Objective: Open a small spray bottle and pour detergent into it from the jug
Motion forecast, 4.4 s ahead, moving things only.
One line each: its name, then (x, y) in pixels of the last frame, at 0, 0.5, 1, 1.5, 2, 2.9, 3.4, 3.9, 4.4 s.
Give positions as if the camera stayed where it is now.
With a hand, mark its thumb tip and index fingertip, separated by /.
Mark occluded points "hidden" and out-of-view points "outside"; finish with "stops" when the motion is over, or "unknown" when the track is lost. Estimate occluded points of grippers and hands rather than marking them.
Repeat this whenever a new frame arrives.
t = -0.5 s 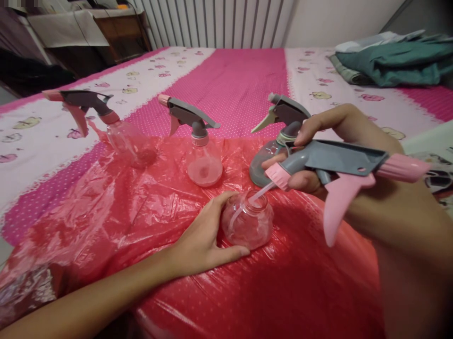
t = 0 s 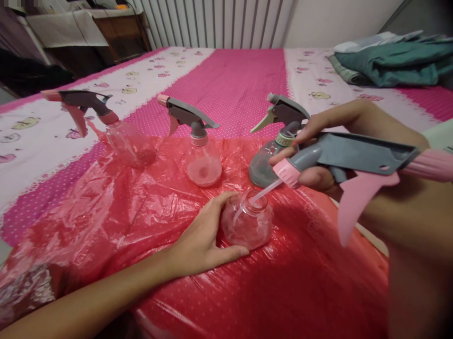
gray and pink trigger spray head with tube: (358, 157) (334, 170) (346, 169) (359, 166) (379, 167) (387, 161) (381, 165) (336, 177) (388, 171)
right hand: (283, 178)/(300, 142) (272, 190)/(284, 166) (274, 190)/(291, 162) (284, 188)/(299, 158) (312, 169)/(311, 153) (300, 183)/(320, 148) (295, 185)/(316, 152) (283, 202)/(295, 170) (325, 168)/(327, 155)

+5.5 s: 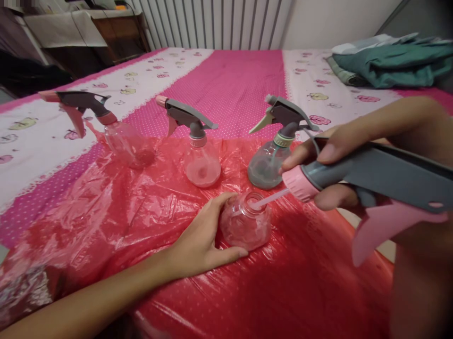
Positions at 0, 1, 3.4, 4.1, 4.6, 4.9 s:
gray and pink trigger spray head with tube: (389, 176) hidden (407, 186) (374, 189) (362, 194) hidden

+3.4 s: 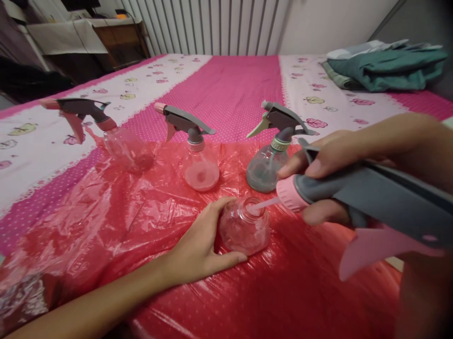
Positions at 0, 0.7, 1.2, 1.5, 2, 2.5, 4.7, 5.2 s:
gray and pink trigger spray head with tube: (381, 200) (353, 202) (344, 206) (405, 201) (358, 200) hidden (399, 211) hidden
right hand: (302, 202)/(298, 177) (278, 209)/(290, 183) (282, 214)/(282, 193) (315, 231)/(301, 175) (292, 211)/(289, 187) (340, 223)/(291, 178) (295, 202)/(290, 181) unknown

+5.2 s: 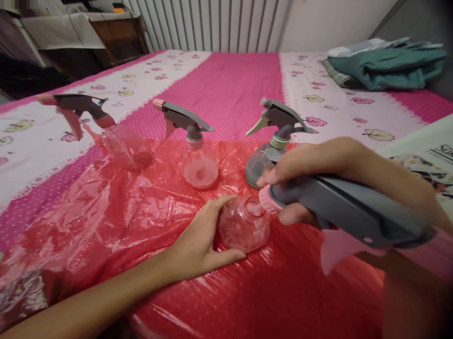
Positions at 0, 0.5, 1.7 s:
gray and pink trigger spray head with tube: (347, 206) hidden (361, 194)
right hand: (324, 215)/(263, 188) (289, 213)/(272, 178) (271, 204)/(281, 172)

